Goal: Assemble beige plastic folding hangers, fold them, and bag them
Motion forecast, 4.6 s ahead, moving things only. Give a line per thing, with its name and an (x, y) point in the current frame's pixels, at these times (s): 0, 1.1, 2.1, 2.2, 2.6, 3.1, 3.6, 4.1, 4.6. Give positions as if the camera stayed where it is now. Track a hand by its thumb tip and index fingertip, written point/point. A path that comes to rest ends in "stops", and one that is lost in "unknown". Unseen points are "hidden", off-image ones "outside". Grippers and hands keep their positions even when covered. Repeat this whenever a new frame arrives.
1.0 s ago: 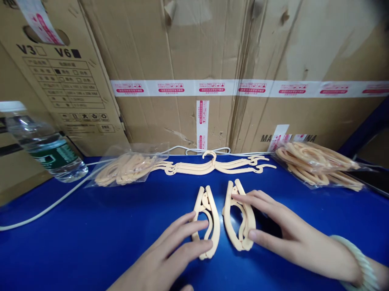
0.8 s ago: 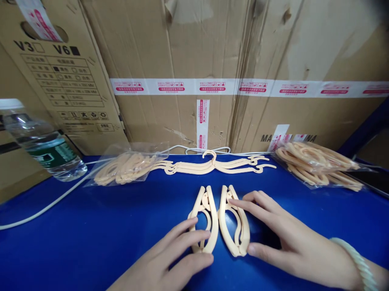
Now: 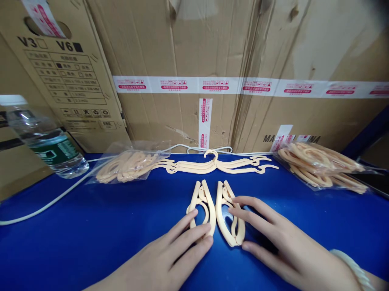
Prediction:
beige folding hanger: (216, 167) (216, 167) (216, 167) (216, 165) (220, 171) (235, 155) (230, 169) (218, 183) (218, 184)
left hand: (195, 282)/(210, 241) (194, 269)/(207, 234) (193, 277)/(205, 230) (192, 272)/(203, 229) (190, 266)/(201, 229) (181, 239)/(190, 212) (169, 203)/(158, 176) (179, 205)/(183, 197) (174, 204)/(180, 197)
right hand: (247, 240)/(229, 207) (245, 276)/(223, 235) (259, 188)/(250, 166) (258, 189)/(250, 167) (259, 184)/(252, 182) (269, 177)/(271, 178) (272, 194)/(267, 188) (269, 207)/(255, 199) (275, 203)/(253, 196)

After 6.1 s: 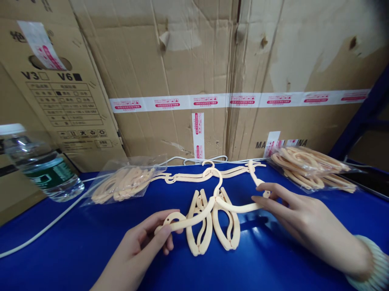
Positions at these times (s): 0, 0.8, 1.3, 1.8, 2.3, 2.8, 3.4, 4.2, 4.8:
beige folding hanger: (199, 224) (199, 224) (199, 224) (199, 224) (199, 224) (199, 224) (196, 222) (192, 217) (190, 220)
beige folding hanger: (215, 199) (215, 203) (229, 274) (222, 267) (224, 263) (228, 269) (257, 222) (243, 219) (241, 217)
left hand: (174, 220)/(179, 212) (173, 218)/(180, 213) (183, 234)/(185, 224) (190, 246)/(185, 220) outside/(210, 251) outside/(216, 236) outside/(206, 240) outside/(210, 252) (182, 273)/(200, 246)
right hand: (279, 206)/(255, 202) (265, 200)/(254, 189) (255, 227)/(262, 224) (265, 282)/(239, 245) outside/(239, 247) outside/(239, 259) (265, 232)/(247, 199) (258, 245)/(232, 212) (253, 193)/(244, 172)

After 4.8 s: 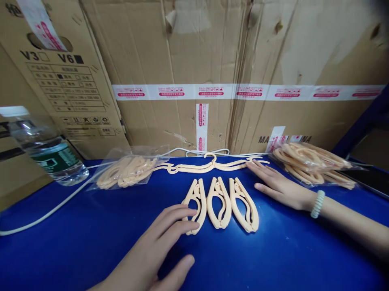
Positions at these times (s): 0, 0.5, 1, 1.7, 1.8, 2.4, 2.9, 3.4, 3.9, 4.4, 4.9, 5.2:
beige folding hanger: (214, 166) (226, 167) (223, 177) (218, 200) (217, 201) (221, 201) (220, 221) (226, 276) (214, 248) (218, 242) (226, 230) (224, 232)
left hand: (185, 252)/(202, 230) (181, 248)/(195, 230) (171, 207)/(168, 184) (183, 213)/(181, 206) (182, 214)/(181, 208) (183, 216)/(184, 213) (178, 212)/(174, 208) (194, 232)/(190, 235) (197, 228)/(190, 231) (196, 243)/(196, 240) (201, 277)/(210, 235) (204, 288)/(210, 230)
right hand: (254, 185)/(245, 165) (259, 181)/(261, 183) unknown

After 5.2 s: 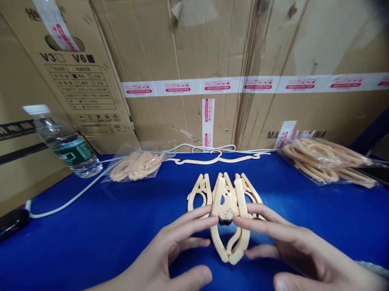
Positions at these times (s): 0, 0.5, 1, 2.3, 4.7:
beige folding hanger: (199, 195) (199, 195) (199, 195) (196, 195) (194, 189)
beige folding hanger: (250, 192) (250, 192) (250, 192) (245, 198) (238, 187)
beige folding hanger: (230, 221) (228, 219) (243, 222) (266, 196) (260, 186)
left hand: (209, 272)/(216, 220) (211, 278)/(214, 212) (217, 272)/(227, 220) (214, 282)/(219, 224) unknown
right hand: (274, 277)/(246, 224) (275, 277)/(242, 229) (280, 253)/(249, 212) (274, 225)/(249, 204) (277, 194)/(261, 185)

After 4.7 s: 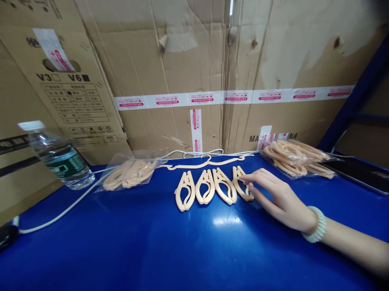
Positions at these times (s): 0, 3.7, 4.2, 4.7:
beige folding hanger: (208, 162) (208, 162) (208, 161) (217, 155)
right hand: (252, 187)/(240, 181) (226, 158)/(222, 158) (222, 162)/(222, 160) (239, 159)/(239, 160)

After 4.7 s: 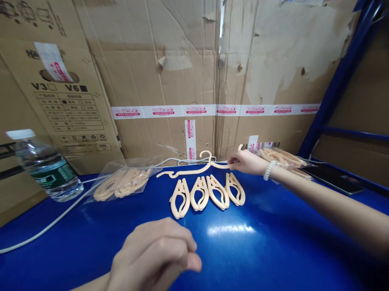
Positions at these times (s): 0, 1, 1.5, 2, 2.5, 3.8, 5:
beige folding hanger: (210, 163) (211, 182) (208, 191) (202, 184) (212, 225) (210, 213) (251, 180)
left hand: (190, 249)/(190, 267) (182, 208)/(165, 186) (177, 203)/(180, 202) (174, 198)/(172, 195) (185, 208)/(183, 209) (198, 237)/(200, 207) (202, 265)/(208, 219)
right hand: (230, 167)/(230, 167) (238, 198)/(233, 196) (245, 188)/(241, 187) (240, 190)/(235, 178) (232, 204)/(227, 188) (231, 237)/(215, 214) (255, 178)/(251, 183)

